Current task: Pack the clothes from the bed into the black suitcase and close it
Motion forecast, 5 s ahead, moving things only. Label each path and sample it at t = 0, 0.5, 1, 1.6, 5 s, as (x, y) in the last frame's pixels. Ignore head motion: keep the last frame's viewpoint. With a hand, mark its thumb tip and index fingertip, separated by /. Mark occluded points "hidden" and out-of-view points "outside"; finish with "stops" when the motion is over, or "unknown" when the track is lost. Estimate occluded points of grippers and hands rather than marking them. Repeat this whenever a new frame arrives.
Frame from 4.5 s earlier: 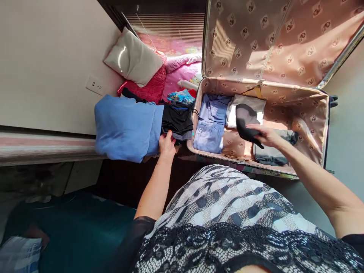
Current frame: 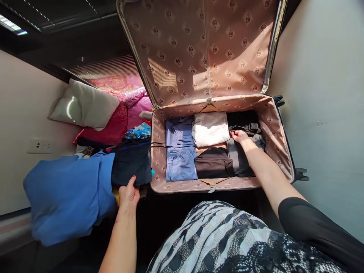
navy shorts with blue stripe: (132, 165) (134, 164) (136, 163) (126, 165) (250, 155)
right hand: (233, 125)/(232, 127) (235, 121)/(238, 121) (210, 139)/(210, 136) (165, 160)/(170, 155) (264, 166)/(266, 168)

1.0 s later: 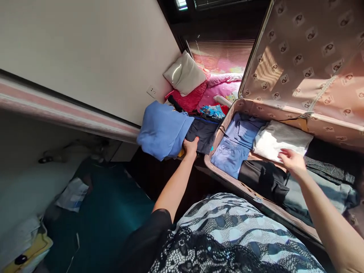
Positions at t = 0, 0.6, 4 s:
navy shorts with blue stripe: (202, 133) (199, 131) (323, 199)
left hand: (196, 138)/(187, 134) (208, 134)/(206, 131) (294, 190)/(291, 172)
right hand: (275, 152)/(274, 150) (225, 145)/(229, 143) (336, 223)/(337, 227)

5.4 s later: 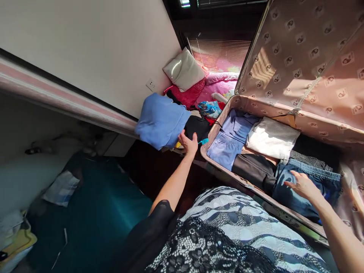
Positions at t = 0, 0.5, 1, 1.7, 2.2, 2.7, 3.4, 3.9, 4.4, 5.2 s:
black garment with turquoise trim: (197, 128) (198, 124) (247, 157) (329, 150) (309, 149) (313, 151) (316, 151) (312, 150) stops
left hand: (201, 131)/(197, 129) (197, 129)/(190, 119) (241, 156)/(240, 142) (243, 150)/(237, 146) (240, 155)/(233, 152) (238, 155)/(233, 153) (236, 157)/(230, 156) (232, 156)/(228, 156) (182, 136)/(176, 125) (148, 128)/(150, 113)
right hand: (279, 178)/(278, 167) (257, 167)/(258, 158) (257, 157)/(255, 148) (344, 143)/(343, 144) (325, 156)/(340, 152) (335, 154)/(333, 153) (309, 148)/(321, 140) (298, 149)/(309, 144) (275, 146)/(277, 140) (191, 143)/(191, 139)

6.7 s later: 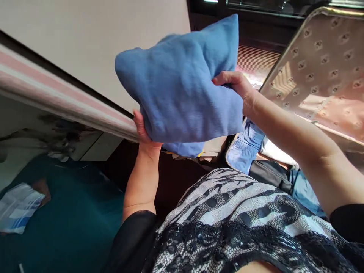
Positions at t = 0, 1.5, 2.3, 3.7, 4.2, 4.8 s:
blue folded sweatshirt: (182, 87) (249, 156) stops
blue folded sweatpants: (185, 149) (185, 149) (185, 149) (258, 156) (290, 179) (266, 129)
left hand: (138, 101)/(163, 99) (242, 156)/(245, 146) (224, 148)/(224, 139) (233, 154)/(236, 148) (278, 165)/(271, 165) (256, 132)/(248, 120)

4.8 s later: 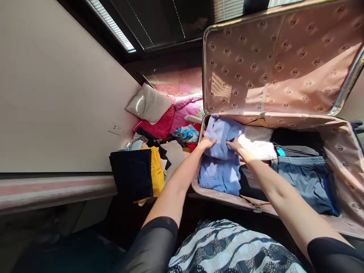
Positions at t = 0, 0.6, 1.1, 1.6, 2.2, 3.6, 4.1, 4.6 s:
dark navy folded garment: (131, 174) (131, 174) (131, 174) (131, 174) (131, 173) (99, 151) (255, 167) (255, 170)
left hand: (218, 142)/(209, 132) (222, 146)/(213, 134) (224, 136)/(221, 128) (212, 163)/(211, 151) (157, 171)/(139, 164) (108, 161)/(125, 138) (254, 157)/(260, 155) (247, 190)/(256, 177)
right hand: (225, 141)/(229, 135) (219, 138)/(223, 129) (223, 139)/(225, 132) (227, 148)/(226, 142) (212, 164)/(212, 156) (223, 176)/(224, 130) (265, 186)/(263, 165) (266, 181)/(271, 179)

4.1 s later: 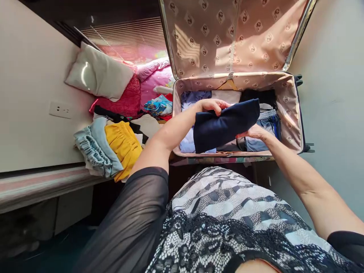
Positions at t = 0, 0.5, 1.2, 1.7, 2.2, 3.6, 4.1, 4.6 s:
dark navy folded garment: (226, 125) (228, 131) (232, 130) (228, 134) stops
pale blue denim shorts: (98, 148) (98, 148) (98, 148) (106, 143) (66, 153) (257, 103) (252, 105) (248, 108)
left hand: (224, 115)/(229, 114) (222, 148)/(228, 136) (221, 143)/(224, 138) (117, 148)/(86, 149) (40, 160)/(47, 157) (245, 122)/(250, 112) (218, 140)/(219, 133) (141, 147)/(124, 138)
right hand: (234, 138)/(232, 124) (235, 138)/(239, 136) (242, 147)/(235, 142) (215, 140)/(214, 135) (219, 141)/(217, 135) (256, 148)/(252, 139) (244, 109)/(247, 106) (200, 111)/(200, 109)

